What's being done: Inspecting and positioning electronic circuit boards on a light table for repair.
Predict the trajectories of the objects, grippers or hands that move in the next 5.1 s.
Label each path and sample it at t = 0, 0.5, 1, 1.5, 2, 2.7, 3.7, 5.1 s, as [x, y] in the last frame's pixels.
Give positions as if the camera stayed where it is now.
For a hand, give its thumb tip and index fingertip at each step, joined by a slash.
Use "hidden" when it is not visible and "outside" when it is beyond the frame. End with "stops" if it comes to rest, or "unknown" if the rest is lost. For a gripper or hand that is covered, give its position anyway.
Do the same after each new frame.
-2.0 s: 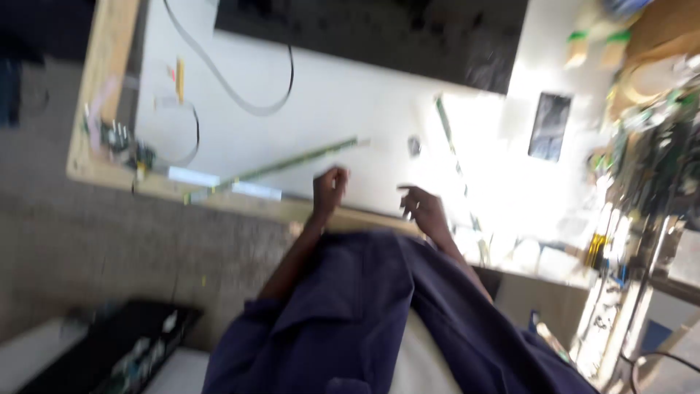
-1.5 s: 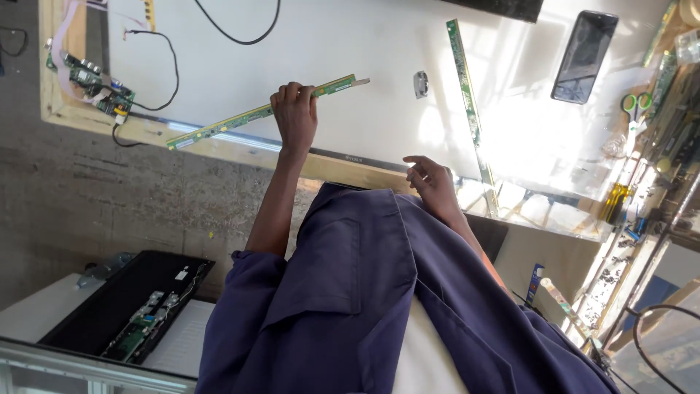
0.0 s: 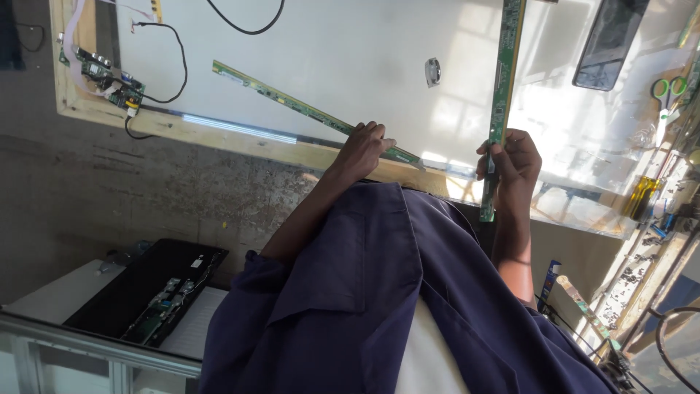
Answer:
long green circuit board with ribbon tab: [317, 114] [359, 94] [366, 96] [347, 76] [360, 76] stops
long green circuit board with white labels: [502, 93] [491, 81] [465, 81] [472, 75] [580, 131] [515, 172] [461, 176] [499, 157]
left hand: [380, 145]/[392, 146] [410, 159]/[413, 163] [404, 155]/[411, 149] [372, 119]/[371, 94] [394, 161]/[415, 158] [386, 156]/[395, 146] [359, 122]/[365, 126] [399, 160]/[381, 112]
right hand: [494, 146]/[496, 139] [480, 147]/[485, 138] [463, 150]/[469, 137] [464, 141]/[452, 118] [573, 137]/[562, 124] [492, 169]/[500, 167] [435, 190]/[454, 175] [481, 133]/[471, 115]

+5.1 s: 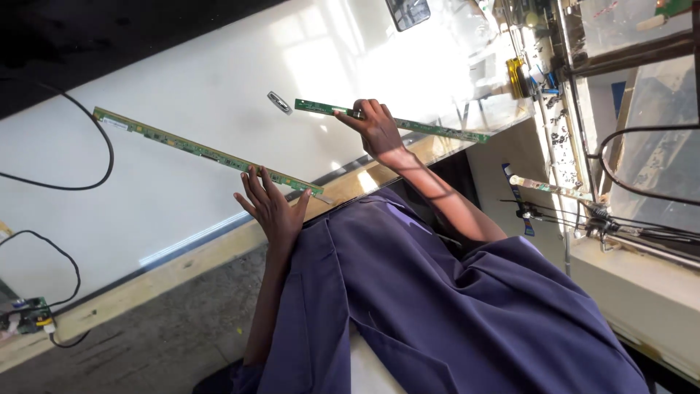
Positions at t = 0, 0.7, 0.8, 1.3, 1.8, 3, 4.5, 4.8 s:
left hand: [311, 193]/[263, 168] [315, 186]/[267, 163] [316, 186]/[267, 163] [319, 183]/[268, 159] [318, 184]/[267, 162] [316, 186]/[270, 163] [312, 185]/[267, 162] [302, 176]/[266, 158]
right hand: [358, 121]/[339, 114] [469, 75]/[472, 65] [471, 72]/[473, 66] [469, 46]/[470, 44] [469, 43]/[470, 42] [468, 48]/[471, 40] outside outside

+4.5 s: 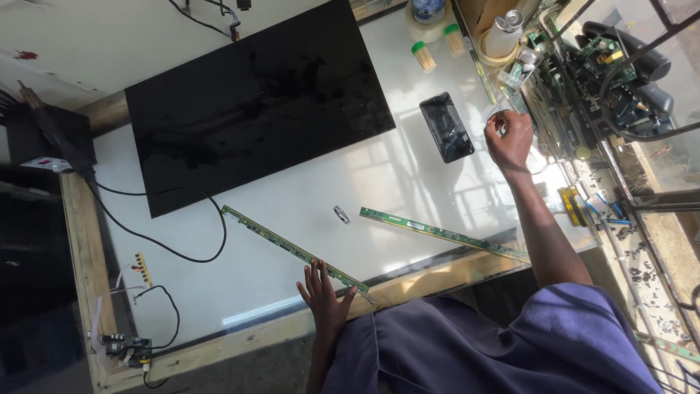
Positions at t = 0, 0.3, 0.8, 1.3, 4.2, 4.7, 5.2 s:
blue plastic bottle: [428, 9] [428, 9] outside outside hidden [363, 4] hidden
left hand: [356, 286]/[322, 262] [348, 278]/[321, 259] [341, 276]/[315, 259] [340, 277]/[316, 260] [331, 275]/[311, 260] [330, 269]/[313, 254] [332, 265]/[314, 253]
right hand: [492, 124]/[491, 127] [443, 55]/[441, 56] outside [363, 7]/outside unknown

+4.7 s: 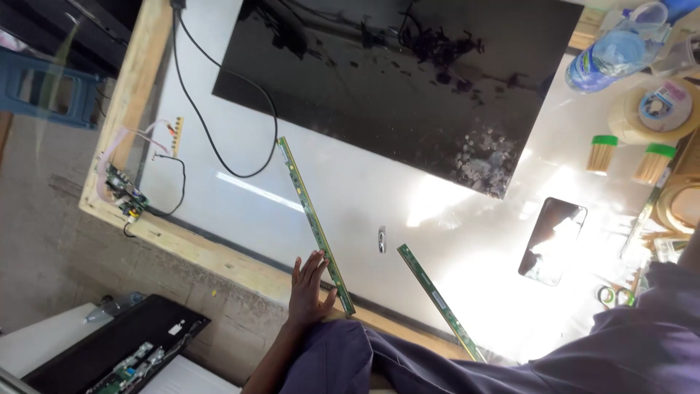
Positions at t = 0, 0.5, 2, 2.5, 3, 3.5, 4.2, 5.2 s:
black smartphone: [552, 241] [552, 241] [552, 241] [552, 241] [552, 241] [552, 241] [552, 241] [609, 256]
blue plastic bottle: [605, 60] hidden [646, 77] [692, 127] hidden hidden hidden outside
white dispenser bottle with metal flip lid: outside outside outside outside outside [642, 263] [537, 335] [537, 335]
left hand: [334, 287]/[329, 261] [338, 285]/[330, 258] [336, 294]/[330, 268] [336, 297]/[330, 270] [338, 296]/[333, 272] [343, 300]/[338, 277] [337, 295]/[330, 273] [332, 302]/[326, 278]

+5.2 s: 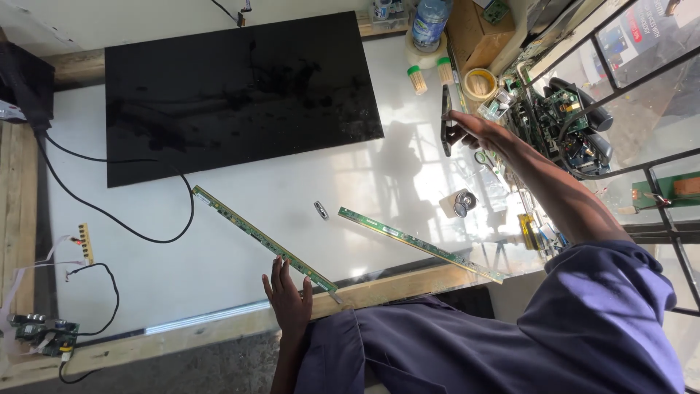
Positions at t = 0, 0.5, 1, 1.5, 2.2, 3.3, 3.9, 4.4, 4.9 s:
black smartphone: [447, 120] [483, 6] hidden hidden hidden hidden hidden hidden hidden
right hand: [444, 117]/[448, 138] [466, 6]/[492, 12] [467, 41]/[460, 36] [468, 203]/[465, 188] [469, 216]/[460, 211] [418, 266]/[411, 248] [344, 289]/[329, 285] [334, 282]/[320, 278] [452, 238]/[446, 226]

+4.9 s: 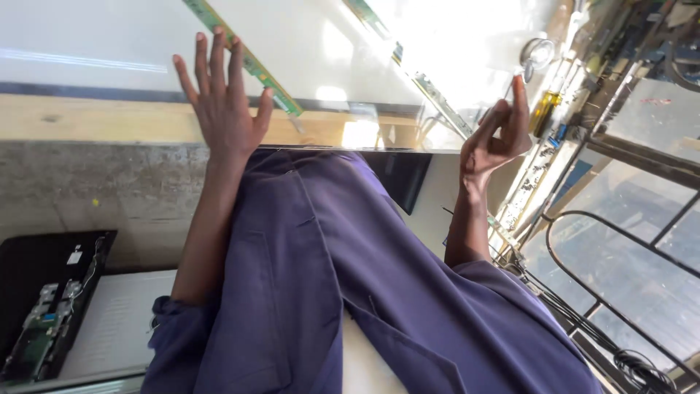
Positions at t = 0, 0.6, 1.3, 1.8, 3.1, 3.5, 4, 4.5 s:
right hand: [503, 103]/[516, 84] [539, 78]/[537, 60] [544, 78]/[546, 60] [530, 110]/[541, 94] [305, 109]/[281, 94] [305, 111]/[286, 97] [301, 109]/[282, 97] [298, 102]/[279, 87]

